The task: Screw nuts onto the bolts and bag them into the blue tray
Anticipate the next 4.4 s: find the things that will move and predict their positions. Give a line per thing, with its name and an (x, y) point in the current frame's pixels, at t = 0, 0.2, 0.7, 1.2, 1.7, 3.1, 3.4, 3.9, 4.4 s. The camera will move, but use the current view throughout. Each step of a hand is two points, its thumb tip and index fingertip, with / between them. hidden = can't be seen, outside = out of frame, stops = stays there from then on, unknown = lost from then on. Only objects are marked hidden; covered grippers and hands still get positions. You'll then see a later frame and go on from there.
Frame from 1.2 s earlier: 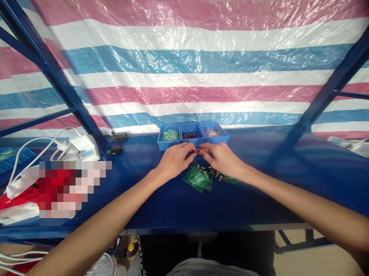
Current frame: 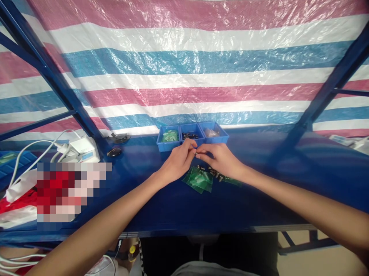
small dark bolt with nut: (195, 151) (197, 151) (200, 151) (199, 152) (195, 126) hidden hidden hidden hidden
left hand: (196, 150)/(197, 149) (196, 151)/(198, 150) (201, 155)/(201, 153) (199, 154)/(198, 151) (191, 152)/(193, 149) (194, 157)/(193, 158) (197, 157)/(194, 159) (197, 155)/(195, 156) (194, 154)/(194, 154)
right hand: (197, 154)/(197, 159) (197, 152)/(200, 159) (199, 148)/(201, 157) (198, 151)/(200, 154) (199, 129)/(196, 126) (202, 155)/(197, 159) (201, 152)/(197, 155) (202, 153)/(198, 155) (200, 153)/(198, 152)

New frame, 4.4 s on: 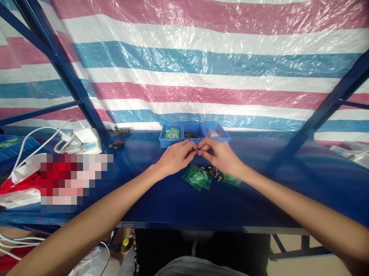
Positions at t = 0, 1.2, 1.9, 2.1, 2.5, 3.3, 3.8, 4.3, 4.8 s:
small dark bolt with nut: (197, 150) (198, 147) (198, 145) (198, 146) (197, 148) (198, 147) (197, 150) (198, 143) (205, 138)
right hand: (201, 152)/(199, 151) (201, 150)/(200, 152) (201, 149)/(198, 147) (198, 149)/(200, 152) (198, 148)/(201, 155) (201, 148)/(198, 149) (201, 150)/(198, 152) (201, 142)/(197, 146) (206, 138)/(204, 141)

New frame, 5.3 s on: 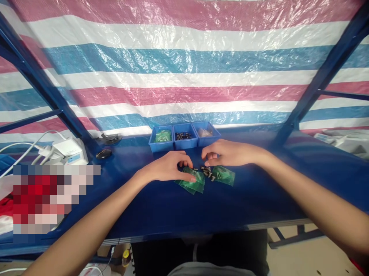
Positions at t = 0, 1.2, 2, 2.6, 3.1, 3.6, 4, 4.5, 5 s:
green plastic bag of parts: (194, 180) (189, 151) (187, 147) (189, 143) (186, 142) (186, 142) (188, 143) (186, 142) (185, 139)
left hand: (196, 181)/(192, 171) (191, 160)/(190, 144) (189, 152)/(189, 145) (186, 154)/(188, 136) (185, 148)/(183, 144) (184, 148)/(186, 146) (188, 152)/(187, 139) (185, 148)/(185, 136) (180, 142)/(182, 135)
right hand: (206, 165)/(205, 164) (194, 148)/(195, 149) (194, 147)/(194, 148) (193, 141)/(203, 152) (195, 142)/(193, 146) (195, 145)/(190, 139) (192, 146)/(198, 153) (194, 144)/(191, 147) (194, 140)/(190, 141)

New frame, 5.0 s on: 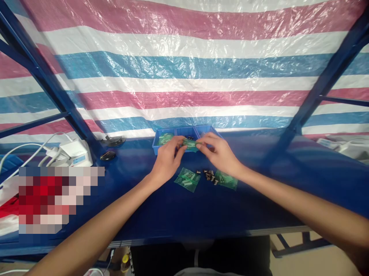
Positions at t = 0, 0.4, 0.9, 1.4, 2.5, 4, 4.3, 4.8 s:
green plastic bag of parts: (190, 143) (169, 128) (167, 139) stops
small dark bolt with nut: (198, 172) (198, 172) (198, 172) hidden (199, 157) (198, 153) stops
left hand: (185, 146)/(186, 139) (166, 127)/(167, 119) (167, 128)/(168, 127) (203, 175)/(200, 173) (199, 162)/(197, 159) (197, 153)/(197, 155) (197, 156)/(200, 153) (200, 155)/(199, 157)
right hand: (198, 144)/(194, 145) (173, 126)/(174, 126) (177, 129)/(176, 132) (212, 168)/(209, 170) (200, 159)/(199, 162) (199, 156)/(201, 160) (199, 153)/(203, 161) (201, 155)/(202, 157)

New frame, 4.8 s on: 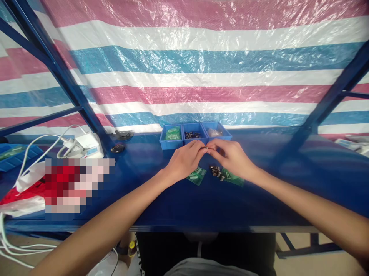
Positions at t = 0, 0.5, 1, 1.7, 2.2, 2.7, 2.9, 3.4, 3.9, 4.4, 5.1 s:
small dark bolt with nut: (206, 147) (206, 147) (200, 125) hidden hidden hidden hidden hidden hidden hidden hidden
small dark bolt with nut: hidden hidden hidden (209, 166) (202, 151) (200, 149) (200, 148) stops
left hand: (206, 150)/(205, 152) (203, 150)/(206, 147) (189, 142)/(193, 139) (197, 154)/(198, 157) (200, 158)/(198, 158) (203, 153)/(196, 154) (203, 151)/(196, 150) (199, 146)/(202, 147) (200, 147)/(205, 143) stops
right hand: (207, 149)/(208, 152) (209, 150)/(210, 155) (201, 126)/(199, 128) (214, 168)/(212, 172) (204, 150)/(202, 155) (204, 148)/(199, 150) (202, 150)/(198, 151) (199, 150)/(200, 153) (200, 147)/(201, 151) (203, 145)/(203, 147) (201, 145)/(204, 152)

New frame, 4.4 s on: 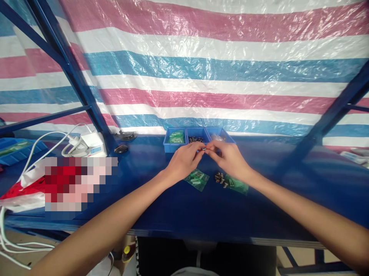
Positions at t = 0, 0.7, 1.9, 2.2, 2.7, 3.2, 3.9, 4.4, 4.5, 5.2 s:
small dark bolt with nut: (205, 148) (205, 150) (204, 150) (202, 137) hidden hidden hidden hidden hidden hidden
small dark bolt with nut: hidden hidden hidden hidden hidden (216, 171) (206, 161) (205, 155) (205, 156) (204, 153)
left hand: (203, 152)/(206, 148) (205, 153)/(207, 148) (202, 151)/(202, 149) (196, 149)/(198, 149) (202, 158)/(195, 165) (203, 159)/(204, 158) (200, 157)/(201, 159) (204, 161)/(201, 160) (204, 160)/(200, 160) (206, 154)/(200, 159)
right hand: (207, 150)/(206, 152) (206, 150)/(207, 157) (204, 152)/(204, 154) (203, 137)/(205, 135) (214, 165)/(213, 161) (220, 172)/(220, 176) (216, 165)/(209, 167) (209, 158)/(206, 154) (207, 157)/(206, 154) (203, 156)/(202, 154)

